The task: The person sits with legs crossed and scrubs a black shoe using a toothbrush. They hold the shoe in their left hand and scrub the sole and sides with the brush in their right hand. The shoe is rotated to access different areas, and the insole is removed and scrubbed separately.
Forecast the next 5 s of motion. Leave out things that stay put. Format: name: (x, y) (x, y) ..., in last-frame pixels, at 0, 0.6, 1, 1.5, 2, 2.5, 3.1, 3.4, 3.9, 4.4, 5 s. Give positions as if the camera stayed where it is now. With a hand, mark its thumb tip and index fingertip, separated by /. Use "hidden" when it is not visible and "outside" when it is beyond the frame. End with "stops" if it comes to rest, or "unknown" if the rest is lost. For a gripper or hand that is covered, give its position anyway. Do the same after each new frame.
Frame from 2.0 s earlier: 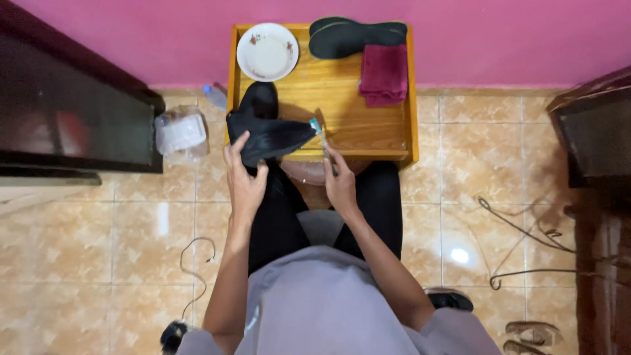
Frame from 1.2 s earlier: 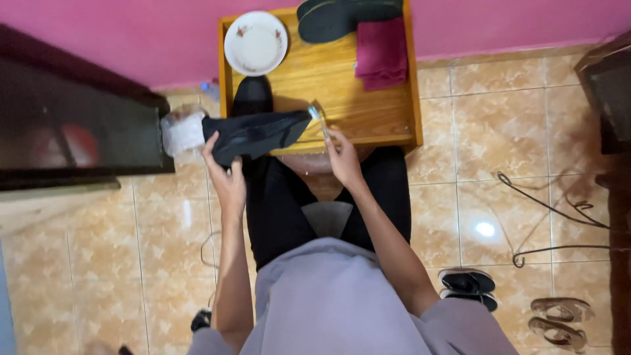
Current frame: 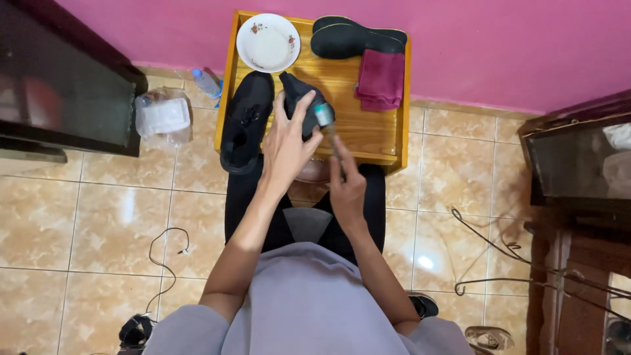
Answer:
black lace-up shoe: (303, 103) (302, 111) (289, 125) (272, 133) (294, 123) (295, 118) (290, 119) (284, 119) (279, 125) (278, 136) (263, 148)
toothbrush with teal bristles: (333, 138) (336, 136) (323, 144) (323, 151) (331, 149) (326, 149) (326, 149) (326, 149) (330, 143) (304, 157) (308, 157)
left hand: (316, 131)/(315, 94) (311, 139)/(308, 103) (287, 153)/(283, 117) (262, 161)/(254, 128) (290, 158)/(295, 122) (297, 153)/(301, 112) (289, 153)/(291, 114) (280, 149)/(276, 108) (270, 152)/(261, 115) (266, 162)/(257, 130) (254, 176)/(238, 152)
right hand: (335, 156)/(334, 132) (337, 159)/(337, 141) (324, 160)/(323, 142) (324, 171)/(325, 153) (333, 168)/(335, 151) (329, 175)/(329, 154) (329, 171)/(329, 152) (327, 170)/(327, 151) (328, 162)/(330, 144) (309, 168)/(309, 149) (309, 169)/(308, 149)

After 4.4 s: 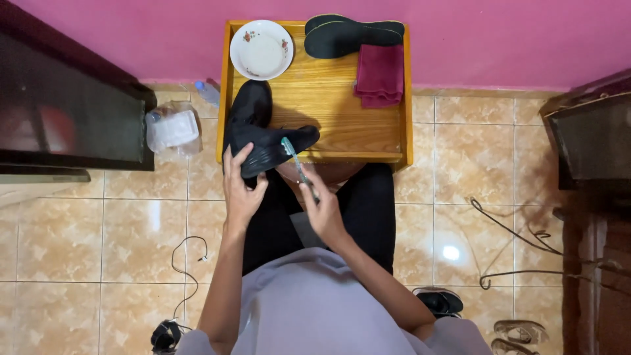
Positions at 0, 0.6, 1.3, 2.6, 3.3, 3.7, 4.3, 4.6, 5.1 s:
black lace-up shoe: (271, 146) (261, 158) (264, 159) (288, 140) (282, 139) (273, 144) (267, 141) (266, 139) (296, 127)
toothbrush with teal bristles: (299, 166) (304, 165) (309, 165) (319, 165) (310, 158) (332, 150) (327, 148) (328, 143) (326, 149)
left hand: (262, 172)/(250, 142) (253, 186)/(235, 163) (257, 188)/(241, 165) (286, 169)/(284, 138) (283, 171)/(280, 135) (262, 175)/(256, 140) (253, 171)/(241, 141) (253, 166)/(238, 137) (294, 157)/(289, 121)
right hand: (304, 177)/(304, 157) (305, 177)/(303, 157) (311, 183)/(311, 162) (329, 192)/(327, 170) (318, 183)/(314, 159) (333, 165)/(332, 149) (328, 163)/(328, 147) (329, 158)/(329, 142) (329, 169)/(328, 149)

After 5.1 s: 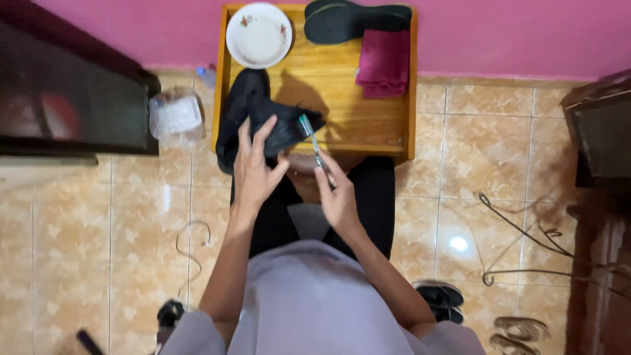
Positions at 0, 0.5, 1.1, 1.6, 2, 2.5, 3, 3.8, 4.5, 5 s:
black lace-up shoe: (283, 123) (303, 120) (293, 125) (278, 131) (251, 137) (262, 135) (288, 145) (325, 123) (319, 106) (319, 90)
toothbrush with teal bristles: (315, 146) (338, 146) (326, 156) (332, 148) (335, 148) (360, 152) (369, 143) (352, 160) (301, 65) (271, 44)
left hand: (282, 154)/(275, 117) (302, 153)/(304, 113) (301, 160)/(301, 121) (284, 167)/(281, 128) (256, 166)/(230, 126) (211, 182)/(203, 148) (246, 183)/(236, 152) (279, 161)/(266, 126) (297, 155)/(299, 134) (289, 136)/(292, 113)
right hand: (318, 167)/(318, 146) (343, 169)/(343, 145) (331, 179)/(330, 154) (334, 163)/(334, 148) (336, 162)/(339, 150) (346, 156)/(336, 159) (351, 137)/(344, 133) (301, 153)/(353, 130) (307, 95)/(309, 87) (284, 57)/(282, 49)

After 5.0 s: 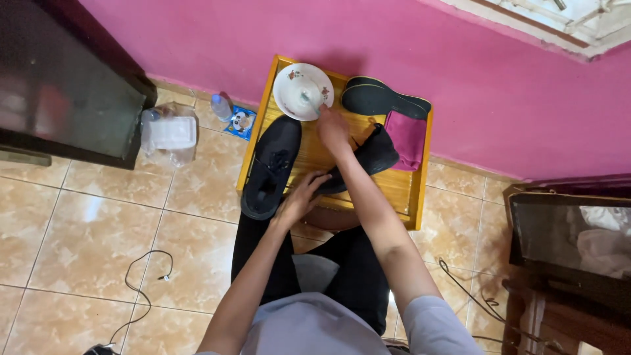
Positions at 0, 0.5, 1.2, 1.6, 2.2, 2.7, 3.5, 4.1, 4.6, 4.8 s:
black lace-up shoe: (363, 161) (359, 167) (351, 181) (349, 185) (349, 172) (353, 148) stops
toothbrush with teal bristles: (314, 105) (320, 115) (394, 192) (387, 201) (376, 196) (354, 167) (342, 185) (347, 184) (334, 191) (358, 181)
left hand: (323, 194)/(333, 175) (323, 201)/(328, 182) (316, 208)/(314, 197) (313, 211)/(312, 195) (328, 188)/(310, 170) (325, 171)/(313, 150) (320, 173)/(314, 159) stops
right hand: (324, 119)/(321, 110) (327, 126)/(321, 123) (394, 213)/(393, 202) (384, 222)/(388, 206) (376, 215)/(379, 201) (358, 191)/(356, 177) (343, 208)/(344, 192) (347, 209)/(351, 193) (333, 213)/(334, 199) (357, 203)/(360, 188)

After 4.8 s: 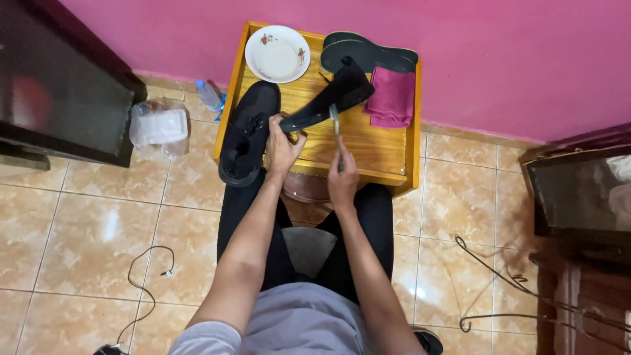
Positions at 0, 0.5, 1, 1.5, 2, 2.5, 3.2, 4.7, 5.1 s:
black lace-up shoe: (331, 99) (331, 97) (338, 107) (339, 104) (338, 106) (339, 106) (340, 106) (338, 110) (338, 117)
toothbrush with teal bristles: (336, 129) (323, 129) (324, 142) (336, 137) (376, 128) (364, 134) (363, 119) (361, 136) (343, 148)
left hand: (301, 131)/(285, 114) (295, 130)/(286, 117) (289, 134)/(286, 124) (291, 133)/(288, 108) (291, 132)/(290, 115) (291, 132)/(290, 115) (291, 134)/(291, 116) (286, 135)/(287, 126) (285, 139)/(285, 127)
right hand: (338, 155)/(338, 137) (333, 155)/(327, 136) (333, 166)/(330, 147) (340, 165)/(340, 148) (372, 154)/(375, 139) (366, 162)/(370, 143) (366, 149)/(365, 129) (363, 163)/(366, 142) (345, 175)/(345, 153)

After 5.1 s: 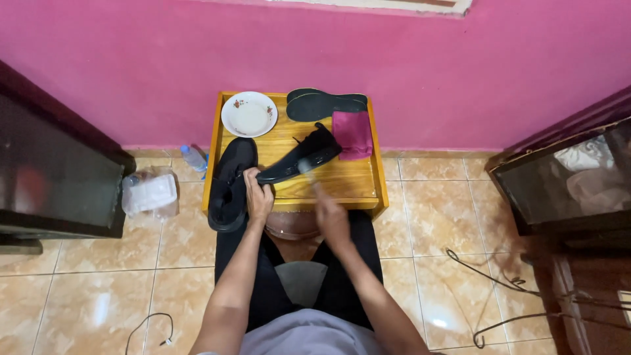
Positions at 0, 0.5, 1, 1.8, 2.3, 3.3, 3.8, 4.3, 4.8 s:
toothbrush with teal bristles: (313, 180) (331, 169) (297, 183) (291, 185) (288, 190) (318, 174) (295, 184) (320, 180) (326, 178)
right hand: (319, 203)/(315, 184) (335, 195)/(336, 176) (306, 206)/(302, 189) (294, 208)/(293, 199) (292, 215)/(289, 197) (324, 196)/(322, 190) (304, 208)/(300, 191) (325, 203)/(323, 192) (333, 202)/(333, 186)

